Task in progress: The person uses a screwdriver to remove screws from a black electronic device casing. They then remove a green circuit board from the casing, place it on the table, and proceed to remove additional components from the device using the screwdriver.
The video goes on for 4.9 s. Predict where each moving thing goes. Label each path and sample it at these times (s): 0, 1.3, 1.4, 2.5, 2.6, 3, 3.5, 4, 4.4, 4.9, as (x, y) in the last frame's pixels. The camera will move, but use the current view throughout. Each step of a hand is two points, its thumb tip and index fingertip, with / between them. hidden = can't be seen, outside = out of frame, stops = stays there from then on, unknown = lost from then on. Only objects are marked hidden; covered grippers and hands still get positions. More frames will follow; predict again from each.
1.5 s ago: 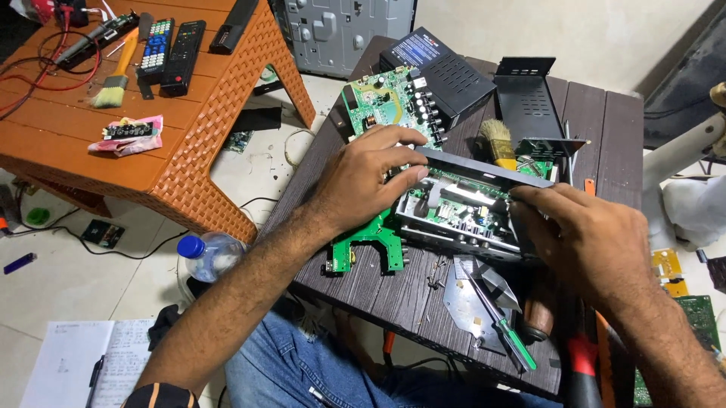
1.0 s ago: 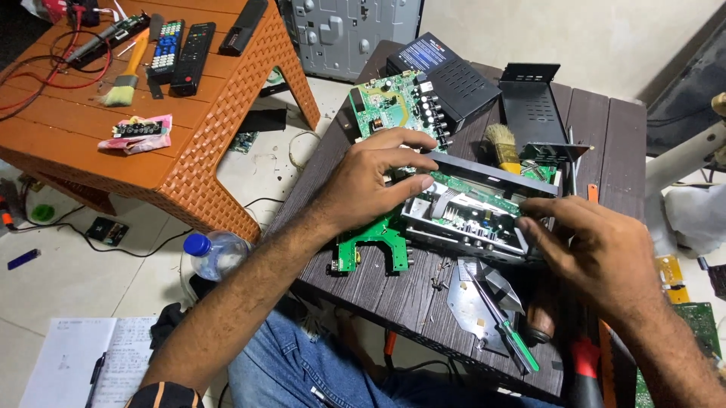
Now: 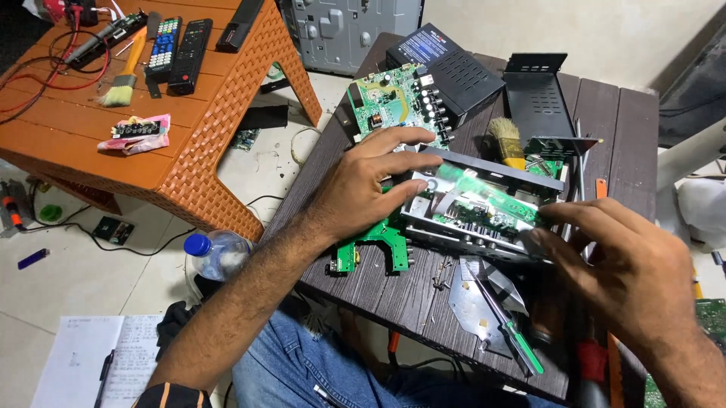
narrow green circuit board strip: (485, 194) (494, 252) (490, 246) (443, 207) (441, 213) (440, 218) (443, 214) (450, 218) (452, 218) (461, 207)
left hand: (425, 185)/(438, 159) (462, 306)/(475, 262) (448, 287)/(463, 250) (388, 173)/(406, 172) (389, 175)/(402, 174) (397, 171)/(408, 175) (411, 162)/(413, 175) (416, 167)/(415, 180) (417, 166)/(419, 178) (416, 160)/(424, 163)
right hand: (534, 244)/(543, 216) (469, 346)/(476, 306) (479, 355)/(484, 320) outside outside outside outside outside outside outside

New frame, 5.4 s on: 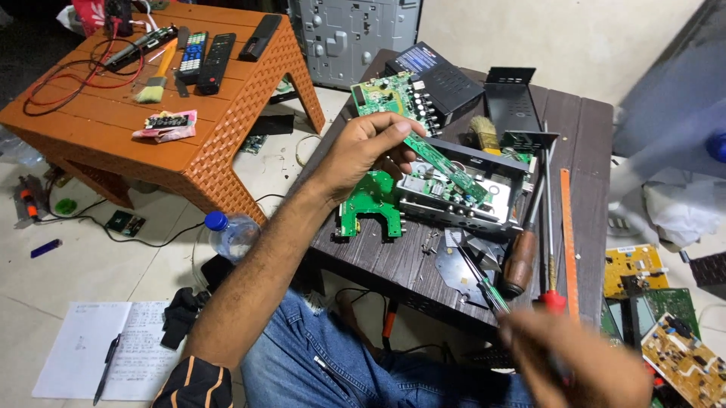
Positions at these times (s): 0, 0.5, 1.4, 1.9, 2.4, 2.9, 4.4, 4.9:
left hand: (408, 127)/(423, 133) (404, 128)/(419, 132) (420, 144)/(414, 157) (419, 155)/(421, 147) (418, 156)/(419, 132) (420, 157)/(429, 134) (430, 161)/(433, 135) (430, 163)/(432, 136)
right hand: (506, 331)/(493, 321) (492, 189)/(484, 169) (486, 191)/(497, 169) (486, 195)/(492, 178) (487, 191)/(492, 173) (487, 193)/(490, 169) (491, 172)/(502, 181) (502, 179)/(501, 182)

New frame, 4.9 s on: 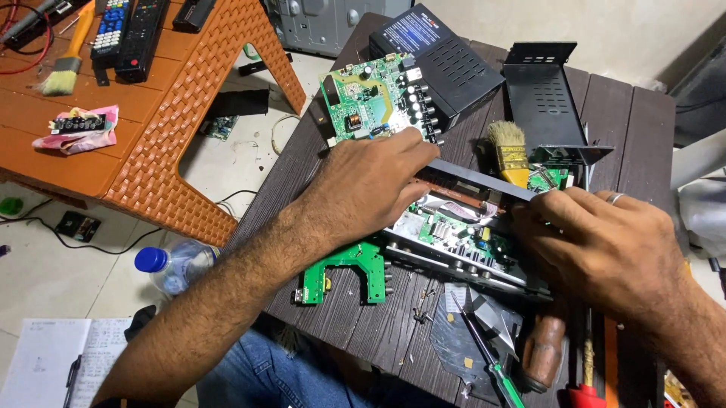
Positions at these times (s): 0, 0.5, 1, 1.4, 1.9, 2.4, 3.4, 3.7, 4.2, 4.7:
left hand: (428, 193)/(432, 154) (432, 192)/(433, 152) (436, 191)/(437, 146) (436, 188)/(438, 148) (434, 187)/(439, 146) (407, 192)/(430, 149) (412, 183)/(426, 165) stops
right hand: (530, 223)/(528, 228) (508, 222)/(532, 214) (514, 221)/(534, 183) (520, 222)/(535, 185) (513, 216)/(531, 185) (511, 219)/(528, 187) (512, 219)/(532, 186) (511, 218)/(531, 188) (526, 222)/(548, 171) (441, 338)/(427, 311)

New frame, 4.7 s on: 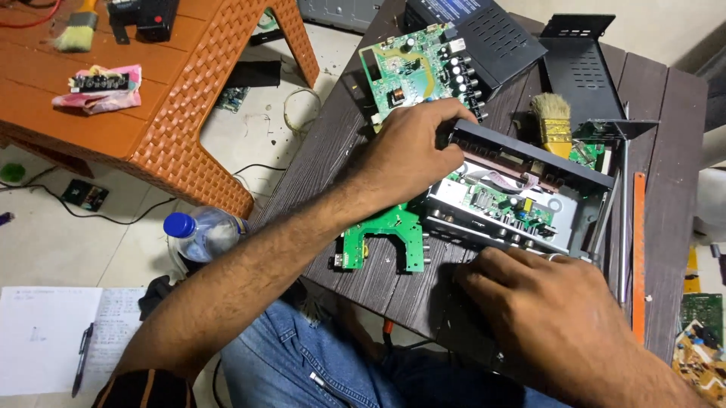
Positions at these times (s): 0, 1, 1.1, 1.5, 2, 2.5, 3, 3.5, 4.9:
narrow green circuit board strip: (505, 169) (463, 155) (464, 153) hidden hidden hidden hidden hidden (504, 158)
open black device casing: (516, 195) (492, 198) (493, 194) (495, 196) (499, 198) (504, 201) (522, 202) (517, 199) (526, 203)
left hand: (455, 152)/(471, 132) (450, 157)/(467, 118) (448, 155)/(468, 117) (452, 153)/(468, 125) (459, 152)/(472, 121) (469, 152)/(472, 94) (500, 151)/(509, 126) (507, 149)/(517, 133) (484, 154)/(486, 145)
right hand: (481, 303)/(466, 278) (480, 154)/(486, 135) (480, 151)/(489, 134) (473, 156)/(478, 138) (473, 154)/(477, 141) (486, 141)/(492, 139) (501, 136)/(503, 132) (500, 149)/(496, 141) (544, 134)/(542, 128)

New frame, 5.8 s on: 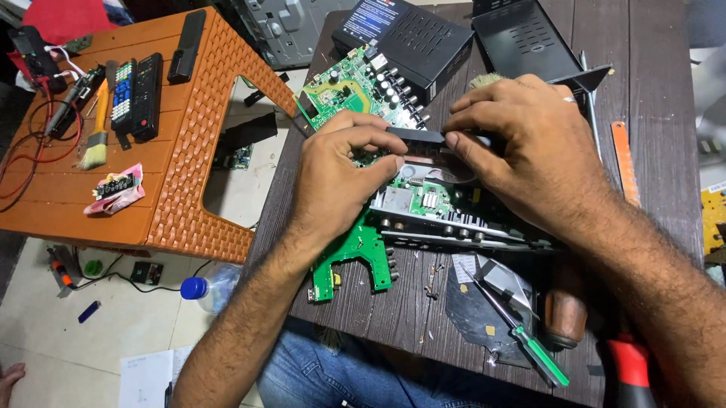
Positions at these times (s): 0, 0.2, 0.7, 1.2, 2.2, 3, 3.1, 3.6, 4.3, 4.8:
narrow green circuit board strip: (427, 161) (426, 162) (426, 160) (427, 160) (422, 160) (422, 164) (420, 163) (448, 169) (449, 171) (442, 174)
green-handled screwdriver: (518, 332) (518, 332) (518, 332) (518, 332) (518, 332) (518, 332) (518, 332) (518, 332) (523, 340) (523, 285)
left hand: (403, 162)/(402, 146) (398, 159)/(403, 147) (400, 157)/(402, 145) (400, 156)/(404, 147) (390, 153)/(390, 112) (399, 153)/(402, 135) (398, 154)/(400, 135) (395, 155)/(397, 133) (401, 154)/(400, 132) (395, 150)/(397, 132)
right hand: (450, 138)/(450, 127) (449, 140)/(449, 127) (450, 139)/(450, 127) (450, 140)/(450, 129) (449, 142)/(449, 128) (449, 143)/(449, 132) (448, 143)/(450, 133) outside/(533, 356) (558, 403)/(546, 315) (534, 357)/(547, 354)

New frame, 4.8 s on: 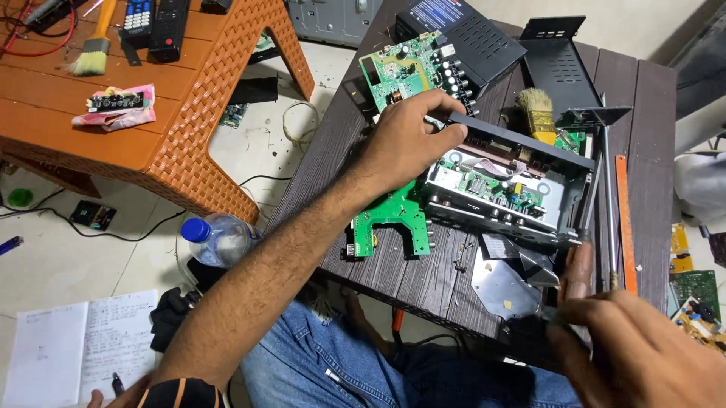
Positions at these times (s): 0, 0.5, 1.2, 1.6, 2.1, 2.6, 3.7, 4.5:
narrow green circuit board strip: (499, 160) (493, 158) (484, 153) (483, 153) (480, 153) (493, 159) stops
green-handled screwdriver: (558, 260) (590, 193) (515, 149) (514, 153) (509, 151) (585, 244) (546, 295) (508, 307)
left hand: (463, 129)/(464, 115) (446, 152)/(463, 112) (445, 142)/(462, 116) (444, 141)/(462, 117) (443, 142)/(462, 119) (442, 141)/(461, 120) (450, 143)/(464, 119) (459, 135)/(461, 104)
right hand: (556, 321)/(569, 319) (589, 226)/(597, 184) (522, 153)/(518, 139) (520, 160)/(516, 146) (516, 157)/(513, 140) (598, 258)/(584, 229) (553, 320)/(546, 292) (521, 358)/(511, 312)

